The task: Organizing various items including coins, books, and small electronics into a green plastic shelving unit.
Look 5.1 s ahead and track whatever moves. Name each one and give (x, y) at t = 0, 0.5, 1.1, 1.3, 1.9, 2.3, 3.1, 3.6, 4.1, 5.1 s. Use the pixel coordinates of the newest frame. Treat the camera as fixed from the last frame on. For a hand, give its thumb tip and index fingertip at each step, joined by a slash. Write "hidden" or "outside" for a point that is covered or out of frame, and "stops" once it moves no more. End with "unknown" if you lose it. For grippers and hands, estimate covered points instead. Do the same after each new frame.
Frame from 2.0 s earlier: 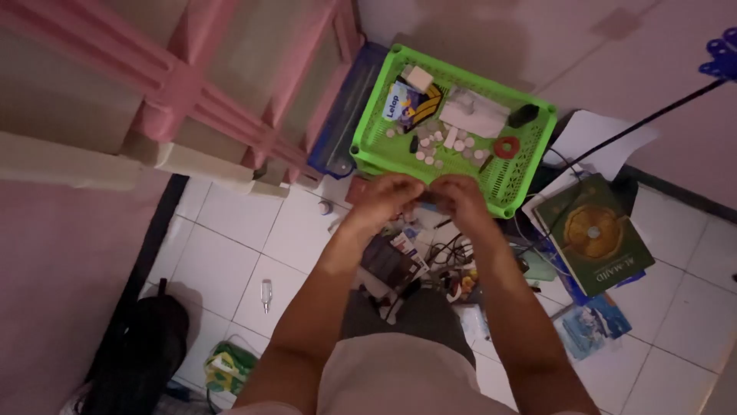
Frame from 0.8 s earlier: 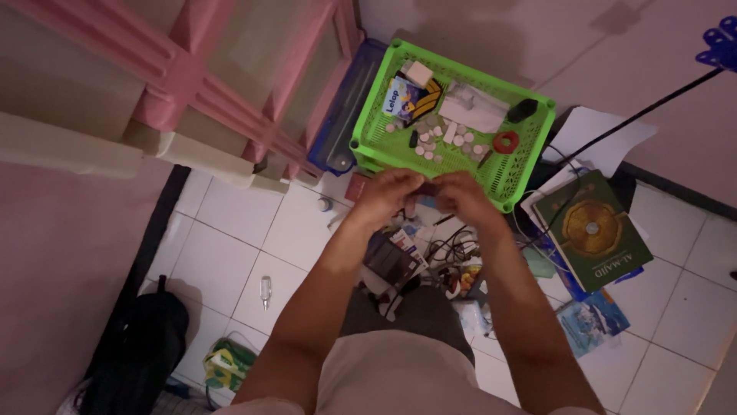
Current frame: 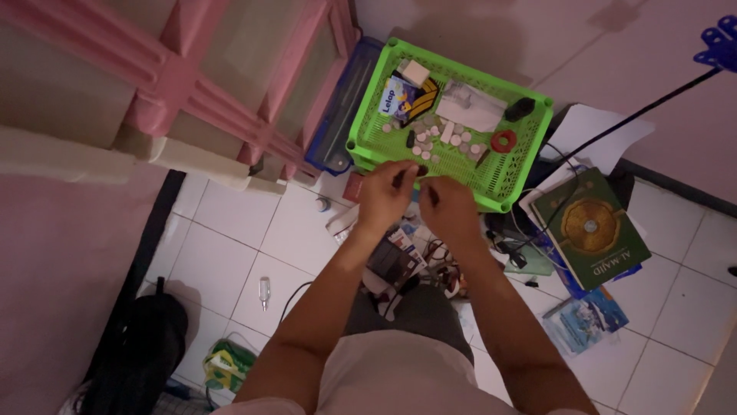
small black coiled cable: (420, 171) (424, 177) (425, 184) (421, 170) (433, 192) (421, 177) (426, 190) (423, 188) (423, 177) (422, 172)
left hand: (415, 168)/(412, 163) (412, 165)/(423, 169) (423, 180)/(424, 174) (414, 166)/(413, 162) (427, 185)/(433, 184) (418, 170)/(419, 167) (420, 182)/(424, 185) (420, 184)/(421, 181) (414, 170)/(419, 171) (412, 169)/(417, 166)
right hand: (424, 190)/(423, 183) (433, 188)/(432, 195) (445, 171)/(440, 170) (435, 180)/(433, 178) (442, 174)/(437, 178) (430, 173)/(432, 171) (434, 186)/(428, 189) (432, 182)/(432, 184) (427, 196)/(419, 196) (425, 196)/(422, 198)

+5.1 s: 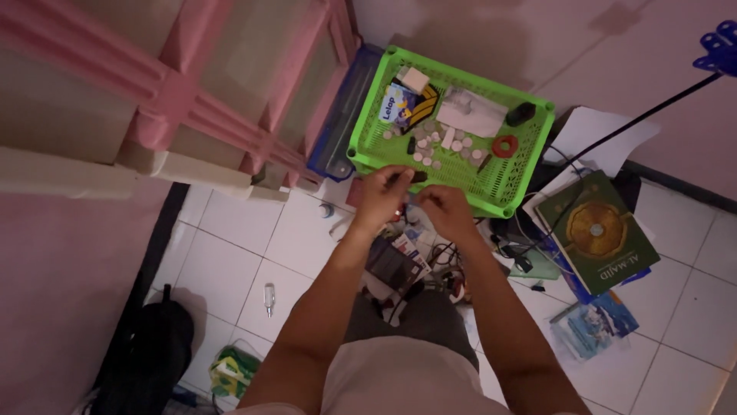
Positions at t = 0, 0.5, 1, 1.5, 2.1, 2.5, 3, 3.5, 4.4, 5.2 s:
small black coiled cable: (419, 176) (428, 209) (415, 177) (425, 207) (418, 180) (425, 203) (417, 176) (429, 205) (431, 205) (426, 198)
left hand: (410, 173)/(414, 171) (422, 202)/(421, 192) (407, 172)/(412, 174) (418, 199)/(414, 200) (407, 173)/(407, 176) (417, 197)/(418, 196) (407, 170)/(407, 173) (422, 198)/(422, 196) (425, 198)/(423, 199) (417, 189)/(417, 192)
right hand: (423, 200)/(420, 202) (434, 186)/(431, 191) (420, 203)/(419, 197) (431, 191)/(429, 197) (423, 198)/(416, 197) (429, 187)/(427, 193) (421, 194)/(417, 192) (439, 185)/(434, 190) (438, 190)/(434, 195) (437, 189)/(428, 194)

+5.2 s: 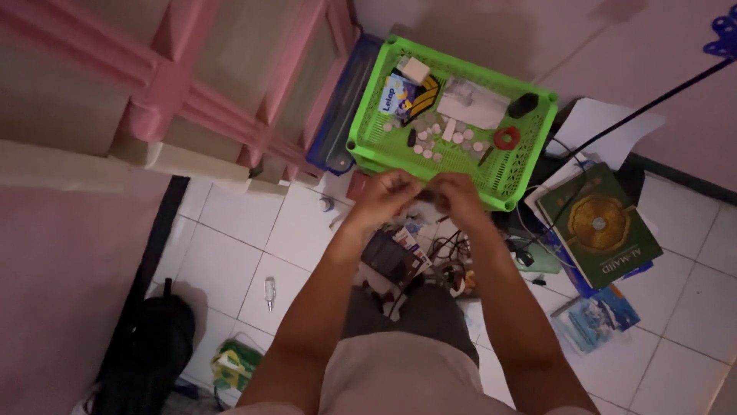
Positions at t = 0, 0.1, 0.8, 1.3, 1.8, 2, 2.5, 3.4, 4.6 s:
small black coiled cable: (426, 195) (429, 202) (425, 188) (418, 191) (428, 198) (434, 204) (424, 187) (423, 182) (432, 173)
left hand: (417, 186)/(417, 189) (422, 196)/(422, 197) (415, 180)/(416, 182) (419, 189)/(415, 186) (423, 190)/(425, 192) (427, 197)/(425, 198) (422, 184)/(420, 178) (424, 180)/(423, 174) (419, 169)/(424, 166)
right hand: (437, 186)/(428, 191) (438, 183)/(431, 189) (423, 202)/(413, 201) (431, 194)/(430, 196) (436, 199)/(426, 201) (434, 190)/(431, 197) (435, 191)/(434, 190) (433, 182)/(430, 179) (433, 182)/(432, 187)

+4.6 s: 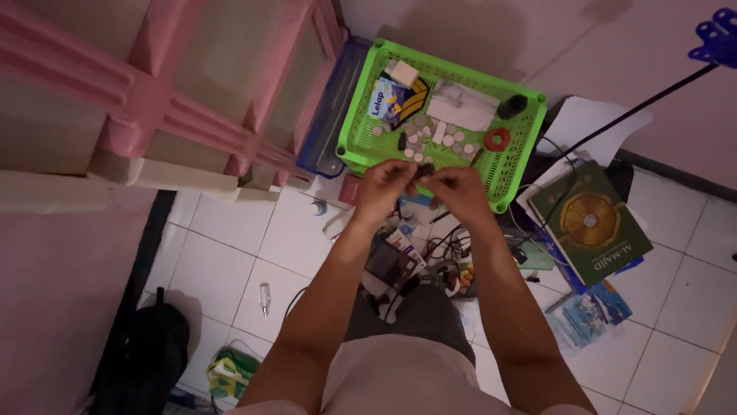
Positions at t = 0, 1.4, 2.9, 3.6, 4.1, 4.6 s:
small black coiled cable: (424, 172) (457, 168) (505, 118) (519, 126) stops
left hand: (411, 168)/(417, 165) (452, 172)/(451, 166) (510, 122)/(505, 122) (508, 154)/(507, 141) (452, 214)/(450, 205) (393, 236)/(389, 228)
right hand: (426, 181)/(425, 186) (459, 174)/(462, 161) (519, 119)/(517, 114) (518, 148)/(526, 134) (459, 210)/(460, 206) (399, 230)/(405, 212)

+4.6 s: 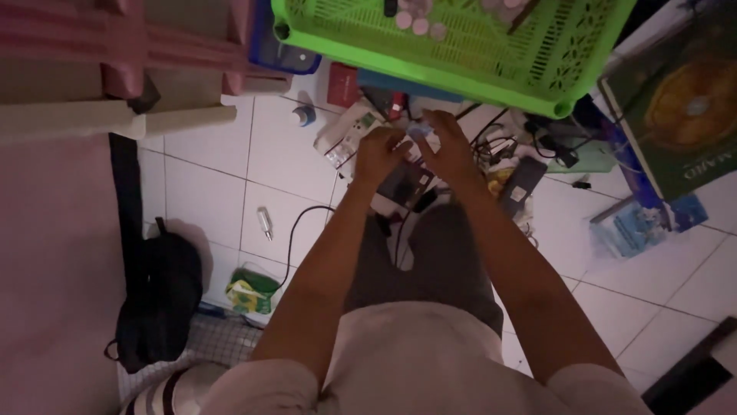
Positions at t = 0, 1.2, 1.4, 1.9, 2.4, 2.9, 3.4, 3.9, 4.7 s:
colorful John Green book: (404, 184) (399, 169) (406, 161) (431, 145) (464, 154) (445, 164) (436, 155) (422, 155) (416, 131)
left hand: (408, 144)/(402, 133) (379, 150)/(368, 139) (379, 142)/(370, 131) (377, 127)/(362, 103) (416, 208)/(409, 186) (383, 210)/(393, 223) (330, 154)/(353, 110) (375, 164)/(367, 113) (400, 132)/(392, 101)
right hand: (416, 135)/(423, 108) (420, 174)/(431, 157) (435, 160)/(442, 153) (476, 127)/(495, 105) (560, 99)/(533, 83) (529, 144)/(548, 86) (481, 188)/(529, 106) (489, 152)/(507, 112) (449, 114)/(441, 110)

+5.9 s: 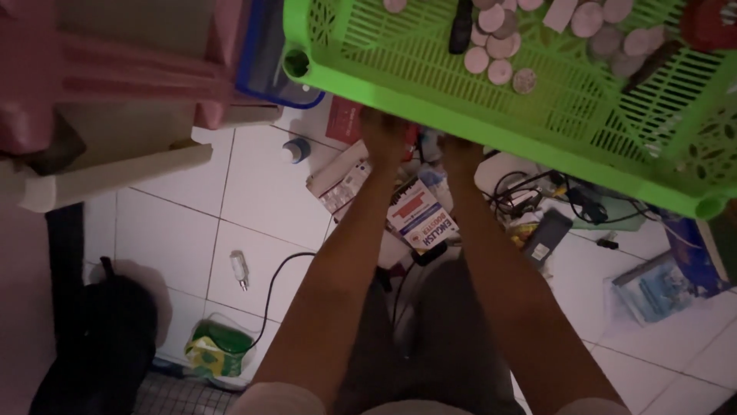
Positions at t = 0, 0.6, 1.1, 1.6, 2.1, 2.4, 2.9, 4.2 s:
white English Booster book: (420, 216) (420, 216) (417, 221) (431, 188) (428, 177) (422, 191) (419, 207) hidden
left hand: (382, 107)/(390, 115) (401, 112)/(393, 106) (404, 206)/(409, 183) (382, 171)/(381, 161) (365, 163)/(367, 155) (363, 191)/(363, 177) (370, 215)/(371, 208) (408, 70)/(400, 59)
right hand: (444, 132)/(452, 126) (425, 167)/(430, 154) (428, 222)/(435, 205) (464, 184)/(467, 165) (490, 172)/(487, 151) (481, 181)/(480, 157) (450, 202)/(450, 187) (477, 104)/(486, 96)

